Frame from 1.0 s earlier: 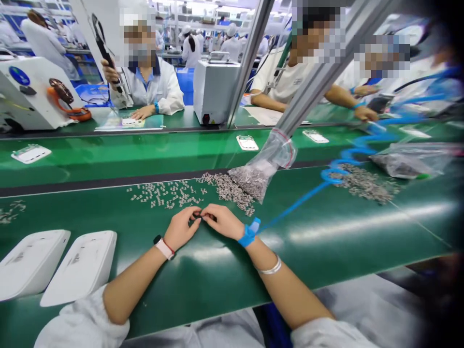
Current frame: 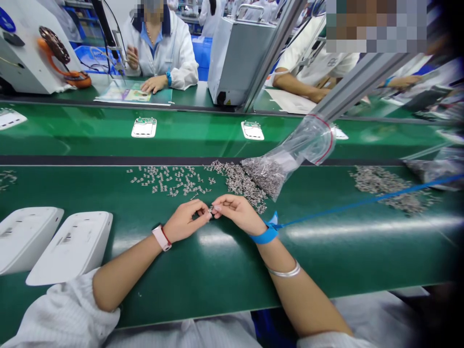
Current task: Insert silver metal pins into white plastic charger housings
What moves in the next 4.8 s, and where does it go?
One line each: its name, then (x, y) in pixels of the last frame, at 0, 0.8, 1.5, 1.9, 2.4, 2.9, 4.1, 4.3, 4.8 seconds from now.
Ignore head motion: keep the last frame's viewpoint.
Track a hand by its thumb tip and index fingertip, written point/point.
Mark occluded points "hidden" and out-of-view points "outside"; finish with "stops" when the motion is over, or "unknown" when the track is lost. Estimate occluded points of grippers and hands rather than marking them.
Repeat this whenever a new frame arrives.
left hand: (209, 214)/(209, 217) (209, 215)/(210, 216) (210, 217)/(212, 201) (209, 212)/(215, 211) (209, 214)/(209, 206) (206, 209)/(206, 204) (207, 211)/(209, 206) (206, 208)/(208, 208) (203, 205)/(206, 205)

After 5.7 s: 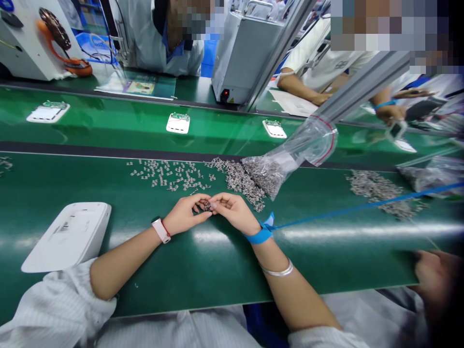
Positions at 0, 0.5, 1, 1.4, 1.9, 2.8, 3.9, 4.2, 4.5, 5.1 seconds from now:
left hand: (210, 212)/(214, 200) (206, 210)/(209, 205) (209, 208)/(209, 202) (209, 207)/(208, 203) (207, 207)/(208, 205) (206, 201)/(205, 197) (206, 200)/(205, 197) (205, 201)/(206, 200) (205, 201)/(206, 201) (204, 199)/(202, 198)

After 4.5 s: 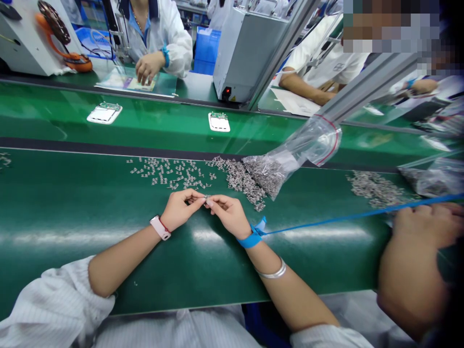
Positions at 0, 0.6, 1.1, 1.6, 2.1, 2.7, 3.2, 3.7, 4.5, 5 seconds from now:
right hand: (207, 201)/(205, 204) (207, 200)/(206, 205) (209, 204)/(205, 192) (207, 206)/(207, 199) (213, 203)/(215, 198) (218, 201)/(214, 199) (214, 203)/(209, 202) (219, 200)/(212, 200) (216, 203)/(207, 201) (216, 202)/(209, 201)

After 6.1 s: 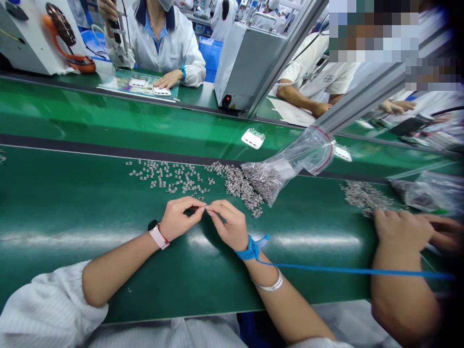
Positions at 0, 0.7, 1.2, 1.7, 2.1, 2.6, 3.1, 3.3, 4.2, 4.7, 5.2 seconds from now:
right hand: (211, 211)/(203, 210) (216, 201)/(213, 199) (207, 210)/(204, 206) (211, 204)/(211, 206) (210, 207)/(210, 203) (208, 209)/(207, 207) (209, 207)/(209, 204) (209, 207)/(207, 204) (208, 210)/(203, 207) (209, 215)/(198, 212) (208, 214)/(202, 209)

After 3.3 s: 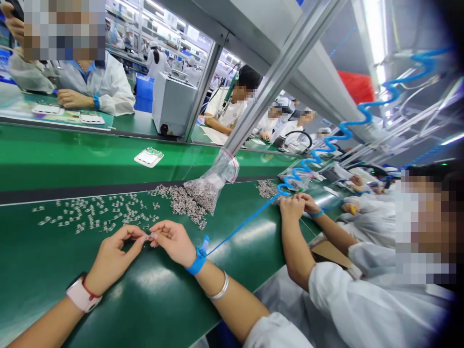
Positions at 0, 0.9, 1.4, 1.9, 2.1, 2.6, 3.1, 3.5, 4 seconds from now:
small silver metal pin cluster: (149, 237) (148, 237) (146, 242) (148, 240) (149, 239) (152, 247) stops
left hand: (145, 238)/(143, 236) (148, 240)/(148, 232) (148, 240)/(147, 246) (149, 241)/(146, 244) (150, 241)/(145, 244) (152, 253)/(151, 250) (154, 250)/(153, 237) (153, 251)/(151, 248) (153, 252)/(149, 248)
right hand: (149, 235)/(150, 232) (151, 238)/(146, 237) (152, 243)/(140, 244) (151, 243)/(144, 239) (150, 242)/(149, 237) (155, 243)/(155, 236) (150, 247)/(153, 234) (151, 251)/(152, 237) (150, 242)/(153, 234)

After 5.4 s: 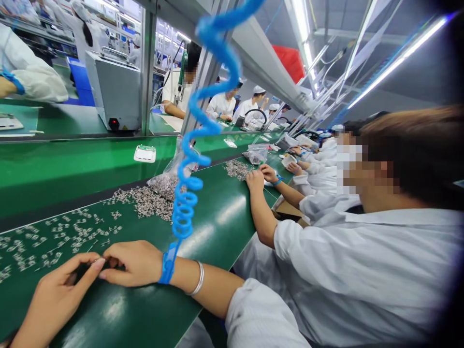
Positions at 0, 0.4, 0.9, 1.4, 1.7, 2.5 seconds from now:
right hand: (98, 278)/(103, 267) (103, 277)/(108, 262) (103, 269)/(102, 258) (102, 282)/(104, 265) (103, 273)/(109, 268) (111, 260)/(123, 262)

